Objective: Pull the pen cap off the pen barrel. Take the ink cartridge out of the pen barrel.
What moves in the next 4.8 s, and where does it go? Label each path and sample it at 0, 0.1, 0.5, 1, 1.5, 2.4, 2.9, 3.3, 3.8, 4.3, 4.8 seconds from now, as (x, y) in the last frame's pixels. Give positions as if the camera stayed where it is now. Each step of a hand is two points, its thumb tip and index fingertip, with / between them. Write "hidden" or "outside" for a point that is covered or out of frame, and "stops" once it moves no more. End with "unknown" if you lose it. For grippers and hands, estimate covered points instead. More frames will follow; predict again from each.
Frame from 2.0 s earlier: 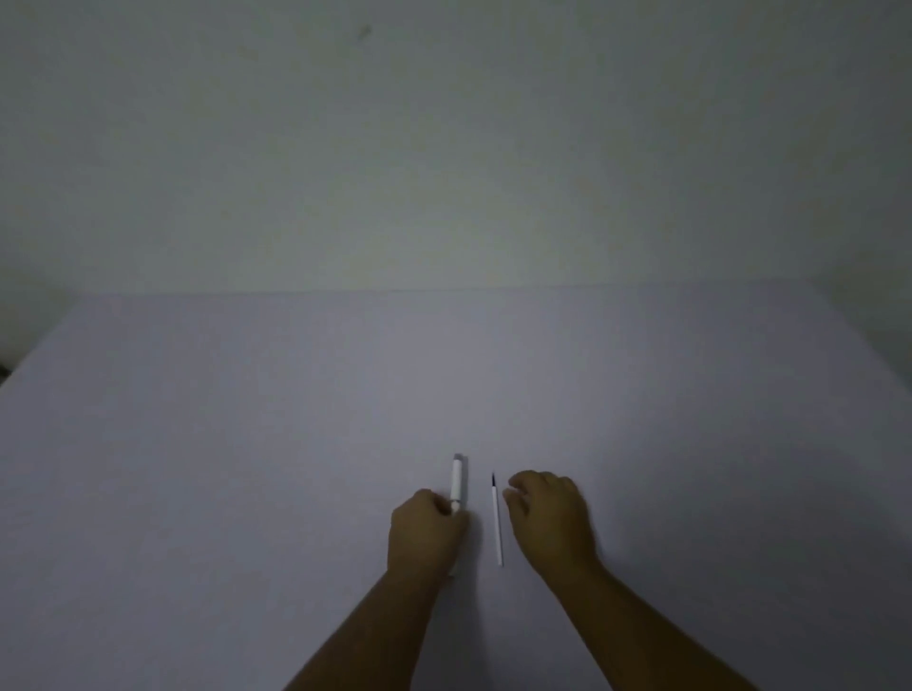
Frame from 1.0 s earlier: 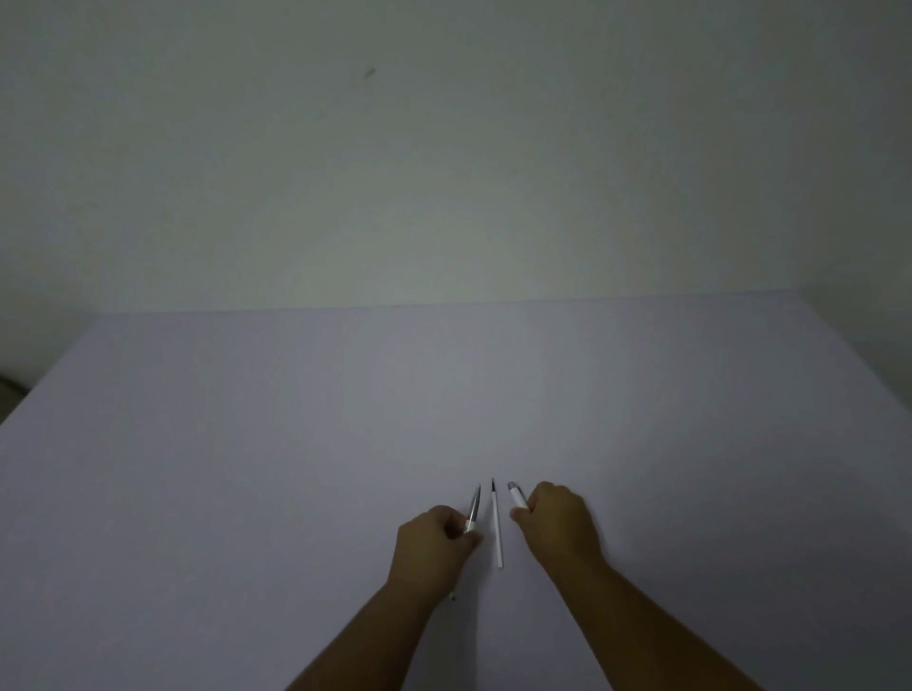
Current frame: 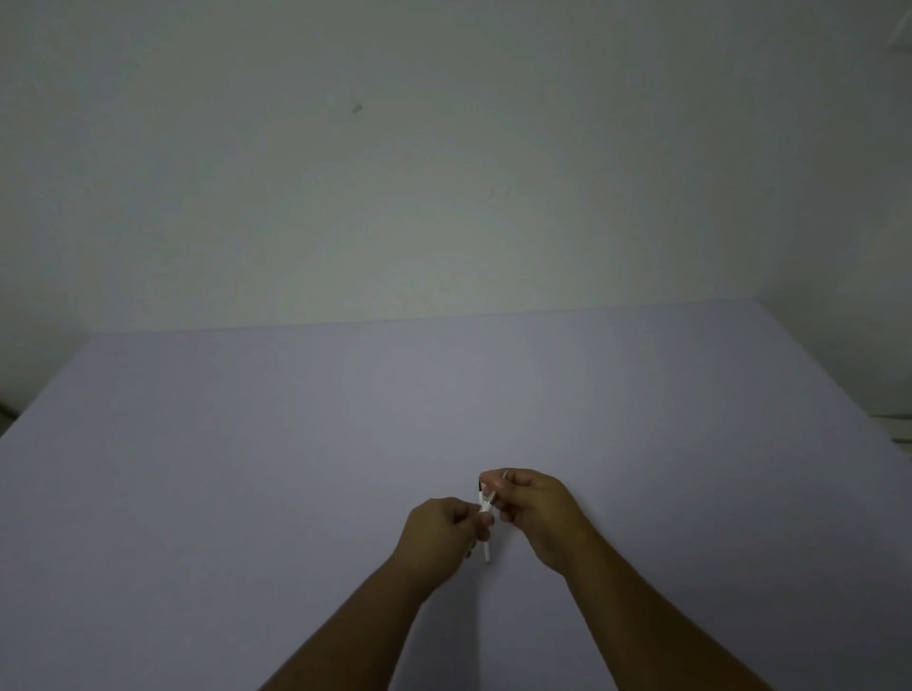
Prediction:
silver conical pen tip: (497, 487) (494, 492) (508, 484) (513, 485) (514, 486) (512, 488) (520, 468) (533, 494) (525, 506) (532, 501) (532, 501)
clear ink cartridge with dark end: hidden hidden hidden hidden hidden hidden (548, 506) (509, 466) (504, 459) (526, 458) (564, 501)
left hand: (485, 509)/(489, 535) (487, 509)/(490, 531) (494, 504)/(495, 520) (498, 498)/(497, 516) (498, 498)/(498, 515) (498, 501)/(495, 510) (500, 514)/(511, 498) (482, 527)/(492, 511) (484, 531)/(491, 515) (503, 523)/(509, 504) (483, 529)/(472, 493)
right hand: (489, 481)/(478, 482) (488, 478)/(481, 488) (490, 483)/(494, 492) (497, 475)/(499, 486) (503, 476)/(499, 471) (505, 483)/(496, 471) (515, 458)/(521, 444) (530, 495)/(531, 488) (528, 501)/(529, 490) (506, 482)/(504, 491) (549, 502)/(558, 514)

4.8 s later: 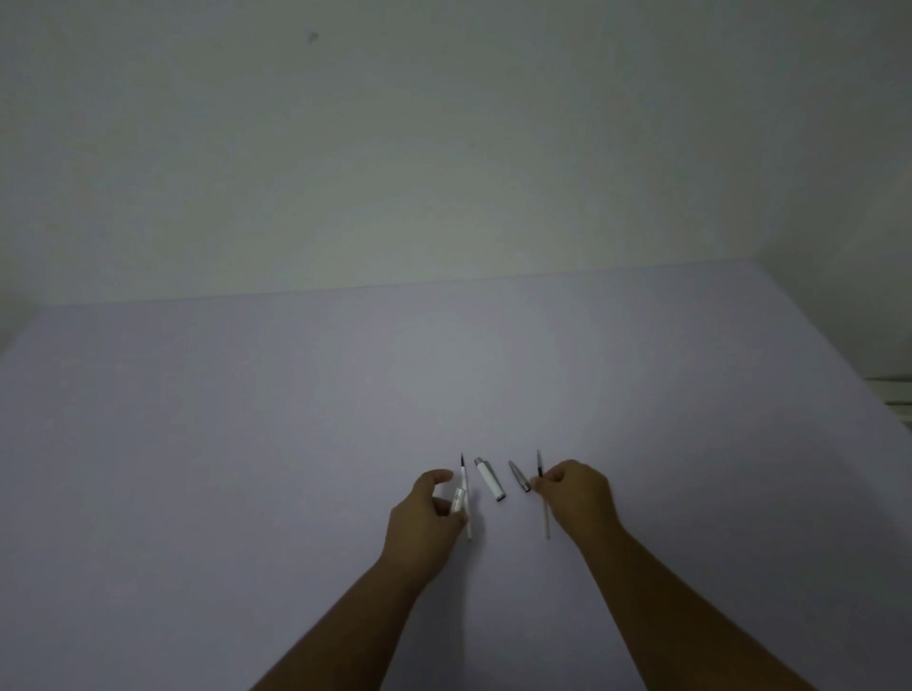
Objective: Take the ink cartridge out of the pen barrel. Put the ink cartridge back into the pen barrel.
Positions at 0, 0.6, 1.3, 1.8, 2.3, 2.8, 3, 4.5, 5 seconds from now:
white pen barrel: (457, 503) (445, 499) (430, 507) (456, 508) (473, 502) (461, 494) (454, 498) (472, 491) (469, 490)
silver conical pen tip: (520, 477) (520, 477) (520, 477) (520, 477) (520, 477) (520, 477) (509, 469) (489, 473) (487, 471)
clear ink cartridge with dark end: (543, 493) (525, 500) (517, 519) stops
white ink cartridge: (466, 496) (466, 496) (460, 481) (491, 462) (491, 478) (471, 470) (465, 472) hidden hidden
left hand: (463, 508)/(452, 470) (454, 502)/(438, 470) (436, 512)/(429, 508) (461, 511)/(456, 505) (477, 507)/(474, 503) (467, 501)/(462, 498) (462, 504)/(457, 501) (477, 495)/(474, 494) (477, 495)/(472, 495)
right hand: (533, 477)/(543, 488) (530, 470)/(541, 486) (465, 497)/(469, 506) (479, 472)/(478, 480) (497, 452)/(495, 463) (521, 458)/(524, 469) (510, 459)/(524, 469) (474, 451)/(490, 465) (478, 453)/(473, 459)

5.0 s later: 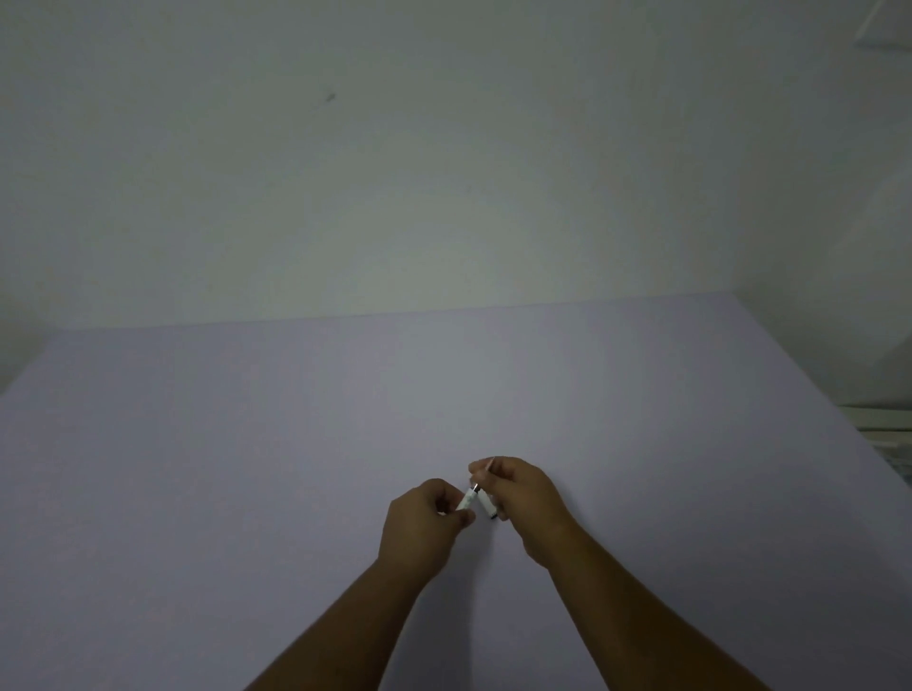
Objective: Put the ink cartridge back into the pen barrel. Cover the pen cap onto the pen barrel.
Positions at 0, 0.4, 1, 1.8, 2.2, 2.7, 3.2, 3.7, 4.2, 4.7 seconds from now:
white pen barrel: (465, 503) (467, 502) (464, 498) (463, 504) (466, 503) (447, 500) (437, 505) (452, 503) (456, 505) (455, 513)
white pen cap with clip: (487, 506) (487, 506) (487, 506) (487, 506) (487, 506) (487, 506) (460, 453) (459, 441) (458, 460) (453, 468)
silver conical pen tip: (480, 477) (483, 482) (481, 478) (482, 477) (484, 477) (455, 467) (440, 472) (456, 476) hidden hidden
left hand: (472, 508)/(467, 507) (473, 508)/(468, 508) (471, 506)/(465, 504) (474, 512)/(465, 508) (477, 510)/(468, 509) (459, 508)/(449, 502) (450, 511)/(444, 507) (464, 507)/(459, 504) (468, 509)/(466, 509) (470, 514)/(457, 509)
right hand: (473, 469)/(468, 474) (468, 462)/(489, 482) (470, 465)/(480, 475) (470, 472)/(466, 475) (472, 473)/(468, 476) (495, 466)/(491, 474) (471, 458)/(475, 469) (473, 448)/(464, 455) (468, 465)/(457, 475) (526, 494)/(531, 497)

